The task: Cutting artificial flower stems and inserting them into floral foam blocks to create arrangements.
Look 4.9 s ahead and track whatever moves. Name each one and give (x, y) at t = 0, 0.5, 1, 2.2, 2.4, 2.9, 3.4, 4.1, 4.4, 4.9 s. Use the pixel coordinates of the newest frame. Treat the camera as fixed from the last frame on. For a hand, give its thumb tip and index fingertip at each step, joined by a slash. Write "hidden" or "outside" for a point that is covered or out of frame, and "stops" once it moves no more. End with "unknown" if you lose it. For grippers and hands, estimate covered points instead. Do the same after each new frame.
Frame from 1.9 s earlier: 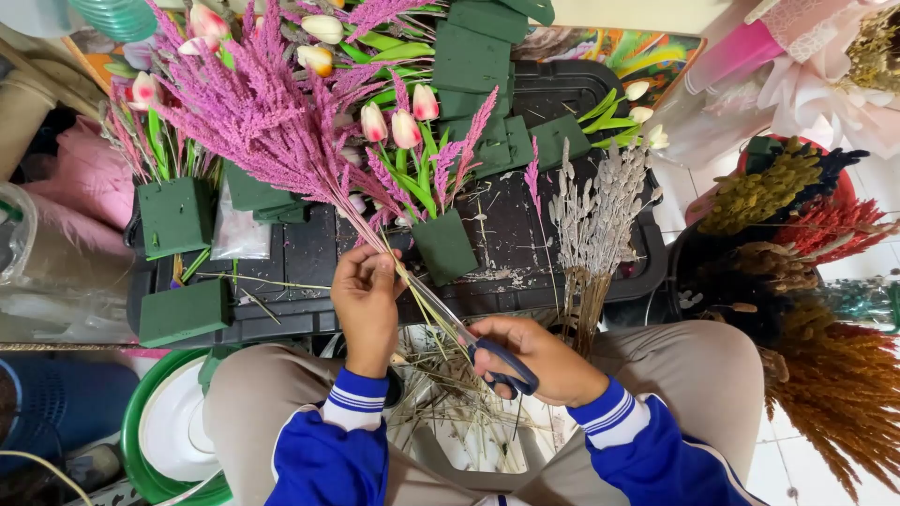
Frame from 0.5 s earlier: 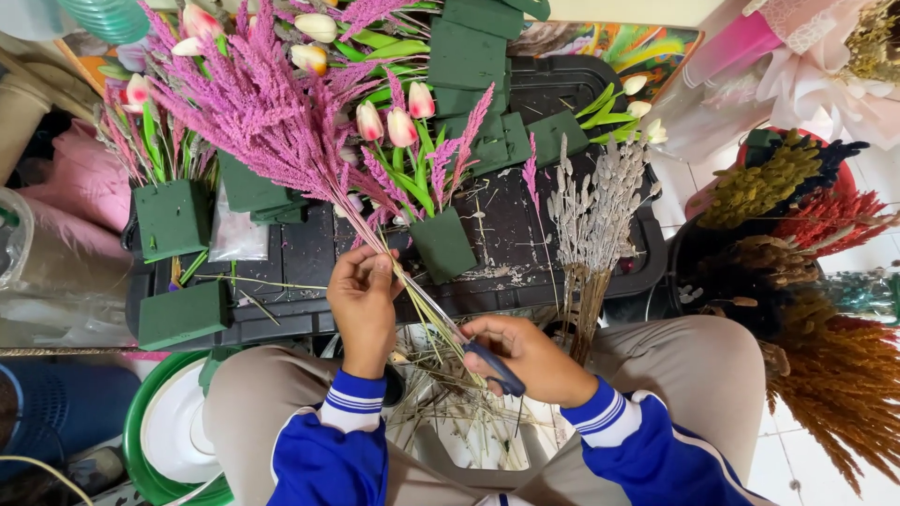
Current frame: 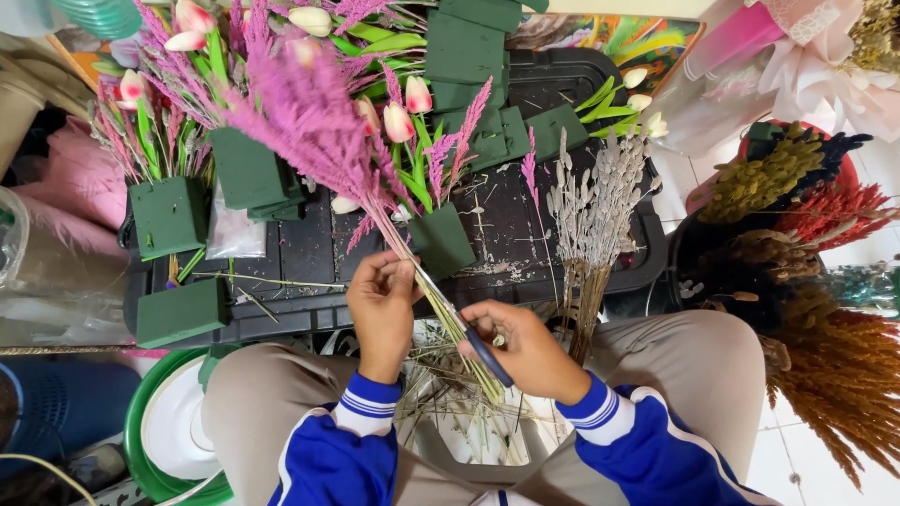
bunch of pink dried flower stems: (335, 152) (294, 156) (321, 151) (393, 163) (377, 162) (336, 151) (230, 148) (201, 217) (212, 221) (196, 222)
dark-handled scissors: (464, 329) (514, 275) (516, 246) (526, 254) stops
left hand: (405, 264)/(401, 257) (393, 260)/(386, 250) (417, 269)/(404, 250) (461, 284)/(464, 270) (456, 278)/(455, 265) (429, 263)/(416, 265) (358, 252)/(346, 248) (285, 270)/(263, 271) (309, 262)/(242, 268) (347, 242)/(299, 216)
right hand: (462, 348)/(460, 317) (507, 294)/(517, 276) (516, 262)/(520, 256) (471, 306)/(473, 301) (469, 308)/(468, 310) (449, 345)/(460, 352) (507, 385)/(489, 411) (477, 366)/(475, 361) (518, 281)/(519, 273) (534, 259)/(537, 259)

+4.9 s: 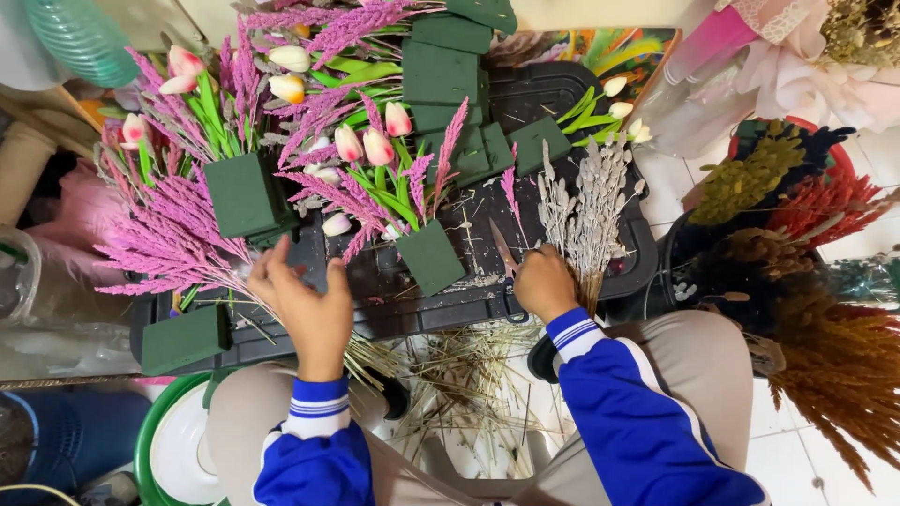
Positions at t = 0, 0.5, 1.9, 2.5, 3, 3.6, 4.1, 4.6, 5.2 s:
dark-handled scissors: (508, 261) (508, 261) (507, 266) (506, 266) (464, 299) (481, 289) (496, 248) stops
single pink dried flower stem: (509, 184) (544, 177) (377, 196) (386, 182) (393, 185) (397, 185) (438, 211) (485, 220) (547, 196)
left hand: (333, 264)/(285, 241) (409, 266)/(412, 245) (392, 249)/(387, 237) (397, 234)/(391, 223) (404, 238)/(399, 228) (404, 241)/(401, 231) (455, 273)/(449, 264) (482, 298)/(466, 278) (433, 276)/(388, 270)
right hand: (523, 269)/(527, 269) (529, 270)/(536, 255) (514, 301)/(531, 279) (513, 300)/(526, 277) (491, 324)/(479, 290) (510, 320)/(497, 295) (500, 273)/(501, 267) (484, 272)/(479, 275) (501, 256)/(496, 258)

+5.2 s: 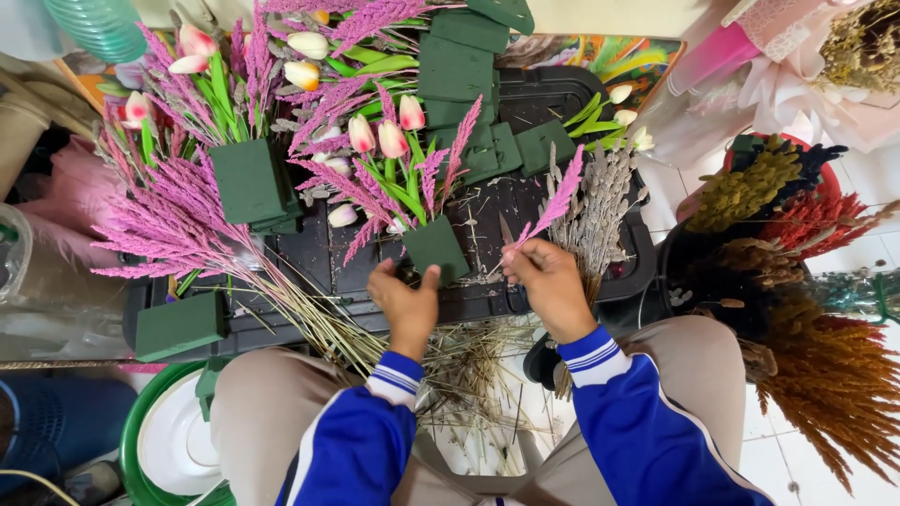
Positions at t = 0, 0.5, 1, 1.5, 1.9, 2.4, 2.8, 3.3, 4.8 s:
single pink dried flower stem: (560, 198) (614, 191) (623, 213) (625, 210) (635, 212) (643, 238) (654, 256) (641, 245) (552, 218)
foam block arrangement with three tulips: (435, 250) (468, 267) (506, 292) (507, 293) (511, 296) (509, 294) (517, 295) (514, 293) (455, 274)
left hand: (437, 273)/(393, 265) (445, 278)/(439, 270) (475, 295)/(476, 282) (476, 297)/(480, 284) (476, 299)/(480, 286) (476, 299)/(473, 287) (478, 292)/(485, 285) (479, 291)/(480, 279) (436, 283)/(430, 265)
right hand: (509, 255)/(504, 257) (554, 226)/(549, 231) (543, 230)/(547, 241) (549, 222)/(553, 236) (553, 230)/(558, 240) (542, 244)/(545, 250) (561, 258)/(553, 252) (549, 267)/(553, 249) (538, 265)/(529, 258)

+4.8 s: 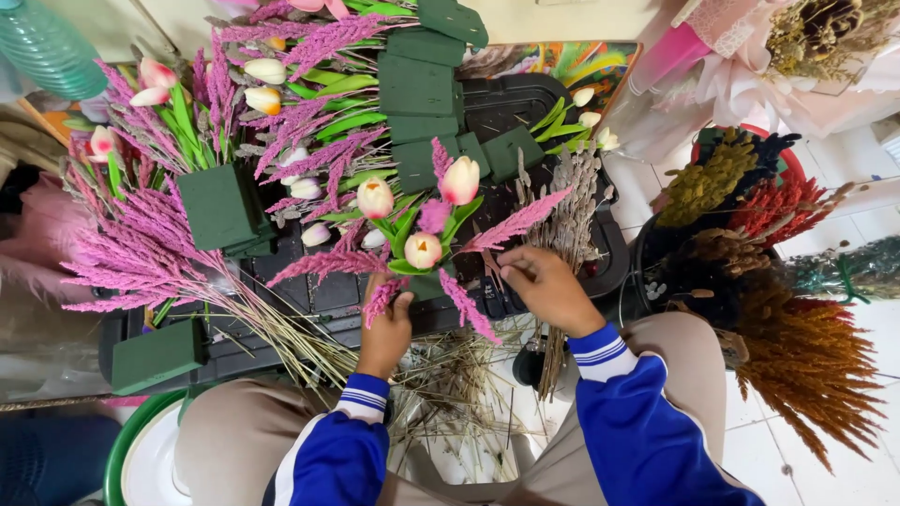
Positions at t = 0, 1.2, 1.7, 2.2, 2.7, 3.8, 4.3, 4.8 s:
single pink dried flower stem: (520, 221) (557, 277) (496, 188) (518, 200) (514, 206) (424, 164) (428, 176) (428, 176)
foam block arrangement with three tulips: (425, 282) (434, 305) (435, 295) (443, 303) (440, 304) (396, 278) stops
left hand: (411, 292)/(404, 275) (424, 307)/(426, 297) (414, 308)/(410, 293) (426, 314)/(424, 300) (427, 310)/(426, 289) (380, 288)/(377, 275) (342, 277)/(335, 275) (223, 299)/(213, 306)
right hand: (507, 268)/(498, 261) (487, 269)/(473, 264) (473, 287)/(473, 288) (462, 271)/(464, 282) (459, 273)/(454, 280) (489, 296)/(501, 281) (490, 296)/(505, 271) (491, 297)/(502, 271)

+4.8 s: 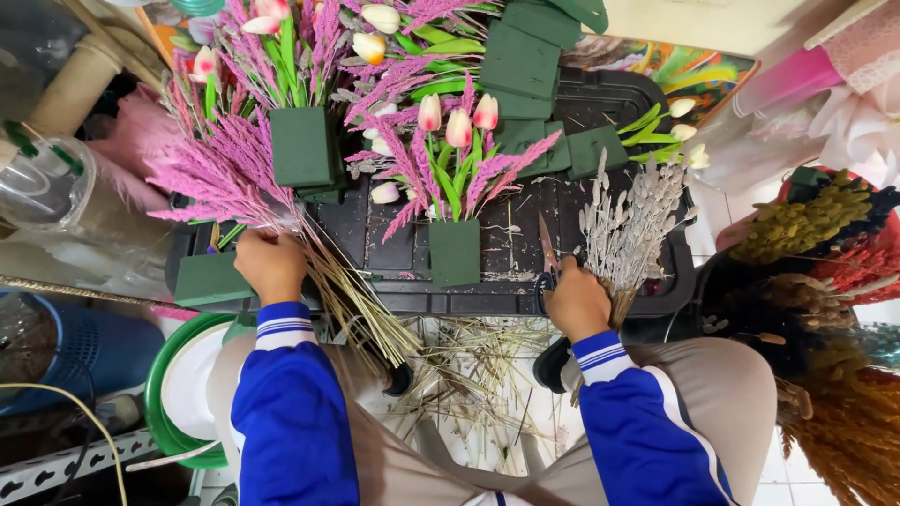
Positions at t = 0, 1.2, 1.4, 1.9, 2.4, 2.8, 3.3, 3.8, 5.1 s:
dark-handled scissors: (550, 261) (550, 262) (551, 264) (558, 260) (569, 270) (548, 335) (514, 306) (493, 295) (480, 305)
single pink dried flower stem: hidden hidden (159, 201) (112, 75) (59, 47) (366, 172) (406, 170) (405, 165) (412, 165)
left hand: (286, 239)/(276, 243) (276, 226)/(263, 228) (287, 234)/(279, 237) (210, 193)/(209, 198) (180, 156)/(192, 175) (412, 274)/(415, 276) (421, 255)/(421, 256) (420, 247)/(421, 247) (426, 252)/(427, 251)
right hand: (548, 294)/(564, 271) (550, 295)/(564, 271) (553, 296)/(566, 271) (562, 291)/(577, 266) (564, 311)/(579, 284) (552, 366)/(550, 334) (531, 333)/(523, 306) (510, 318)/(501, 292) (500, 324)/(490, 300)

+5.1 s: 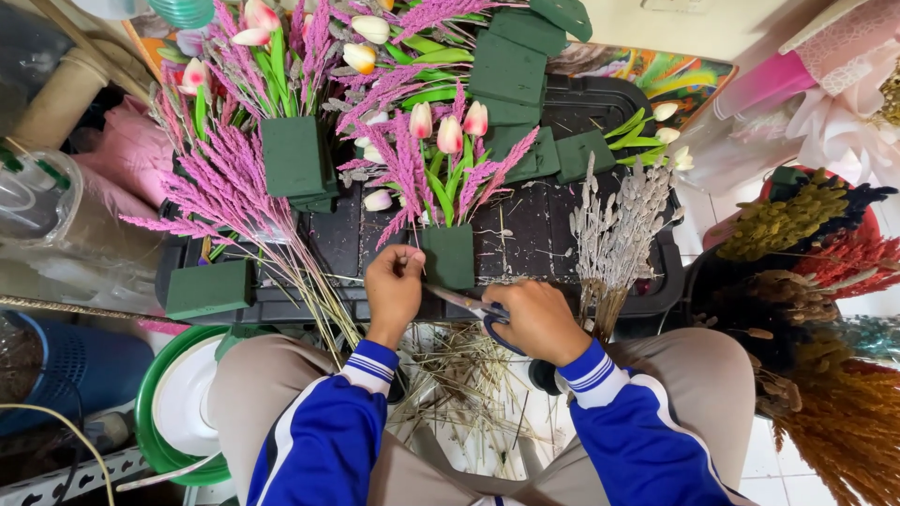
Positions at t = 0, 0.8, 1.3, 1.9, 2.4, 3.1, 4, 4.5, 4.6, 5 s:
dark-handled scissors: (477, 308) (521, 242) (530, 256) stops
single pink dried flower stem: (510, 160) (510, 160) (527, 169) (565, 219) (571, 224) (567, 217) (566, 212) (564, 210) (569, 217) (553, 198)
foam block arrangement with three tulips: (449, 257) (449, 257) (451, 270) (463, 284) stops
single pink dried flower stem: (405, 171) (316, 149) (261, 158) (402, 154) (398, 170) (415, 170) (414, 175) (408, 174) (413, 179) (411, 171)
left hand: (421, 257)/(422, 256) (376, 238)/(377, 238) (354, 230)/(352, 227) (429, 246)/(434, 249) (434, 247)/(439, 251) (436, 251)/(444, 251) (419, 264)/(432, 264) (424, 264)/(430, 263) (427, 267)/(433, 264) (426, 257)/(437, 246)
right hand: (497, 327)/(486, 303) (520, 261)/(532, 256) (460, 271)/(462, 250) (475, 283)/(480, 256) (480, 283)/(483, 254) (474, 283)/(476, 255) (476, 278)/(479, 263) (474, 281)/(478, 265) (472, 280)/(477, 263) (482, 286)/(488, 284)

